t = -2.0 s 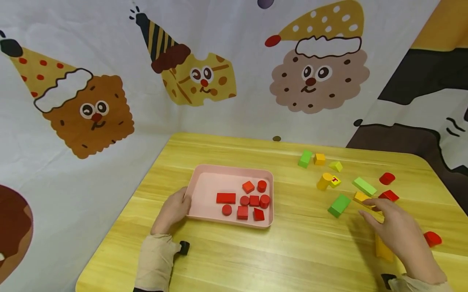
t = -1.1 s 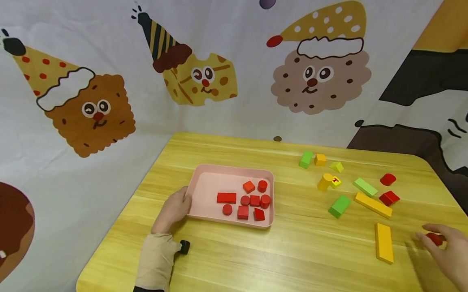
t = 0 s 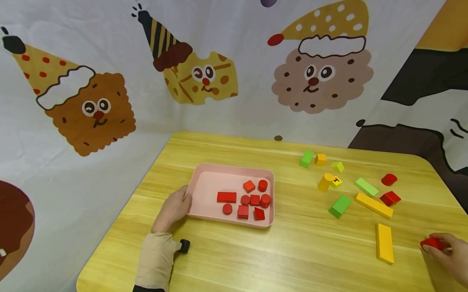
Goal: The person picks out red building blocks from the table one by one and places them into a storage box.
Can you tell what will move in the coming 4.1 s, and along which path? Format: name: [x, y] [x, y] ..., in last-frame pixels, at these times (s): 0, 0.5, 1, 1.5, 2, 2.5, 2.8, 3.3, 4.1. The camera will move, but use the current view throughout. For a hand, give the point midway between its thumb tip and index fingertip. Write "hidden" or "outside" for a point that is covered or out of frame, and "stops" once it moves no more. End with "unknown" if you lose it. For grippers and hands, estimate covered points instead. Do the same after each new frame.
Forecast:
red cylinder block: [432, 244] [434, 245] [438, 245] [430, 238] [415, 234] [391, 228] [374, 223] [350, 213] [310, 198]
right hand: [432, 240] [435, 240] [441, 240] [433, 233] [417, 230] [394, 228] [376, 223] [349, 214] [309, 199]

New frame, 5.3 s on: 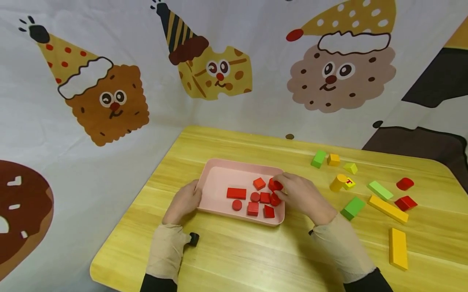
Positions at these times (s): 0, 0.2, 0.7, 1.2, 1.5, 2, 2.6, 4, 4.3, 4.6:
red cylinder block: [276, 184] [271, 184] [255, 180] [252, 176] [248, 174] [244, 175] [243, 180] stops
right hand: [276, 190] [269, 187] [254, 182] [251, 179] [246, 177] [243, 181] [245, 185] [257, 179] [261, 178] [268, 179]

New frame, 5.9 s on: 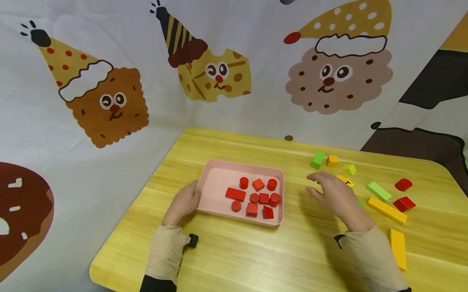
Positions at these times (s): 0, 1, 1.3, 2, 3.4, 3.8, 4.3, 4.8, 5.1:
red cube block: [404, 204] [404, 204] [404, 204] [404, 204] [404, 204] [403, 200] [398, 198] [384, 195] [365, 191]
right hand: [309, 185] [351, 197] [368, 200] [400, 209] [412, 204] [410, 201] [401, 198] [387, 196] [367, 191]

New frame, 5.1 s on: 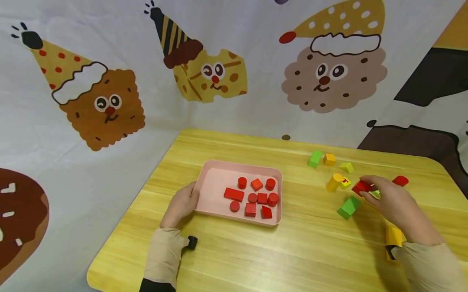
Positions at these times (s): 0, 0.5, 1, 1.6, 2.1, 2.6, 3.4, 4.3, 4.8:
red cube block: [362, 188] [338, 183] [316, 181] [292, 180] [276, 178] [256, 183] [228, 196] [218, 205] [218, 205]
right hand: [364, 189] [340, 185] [316, 184] [292, 183] [275, 182] [255, 188] [228, 198] [219, 207] [219, 208]

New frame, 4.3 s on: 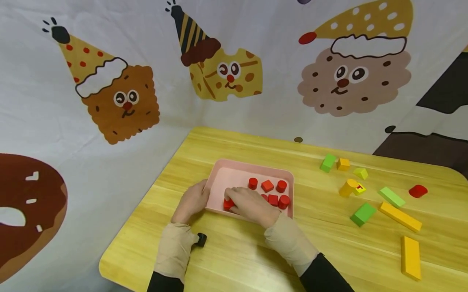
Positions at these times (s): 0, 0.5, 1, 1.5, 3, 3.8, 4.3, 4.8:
right hand: [230, 206] [231, 207] [237, 207] [253, 203] [331, 197] [370, 198] [394, 197] [411, 198]

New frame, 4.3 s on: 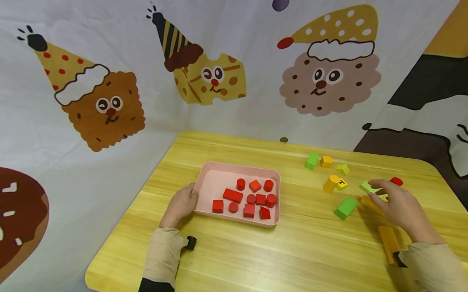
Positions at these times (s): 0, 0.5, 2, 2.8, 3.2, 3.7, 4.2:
red cylinder block: [396, 182] [396, 182] [395, 183] [402, 190] [403, 189] [398, 186] [382, 182]
right hand: [371, 190] [388, 190] [399, 183] [407, 192] [409, 191] [402, 187] [383, 183]

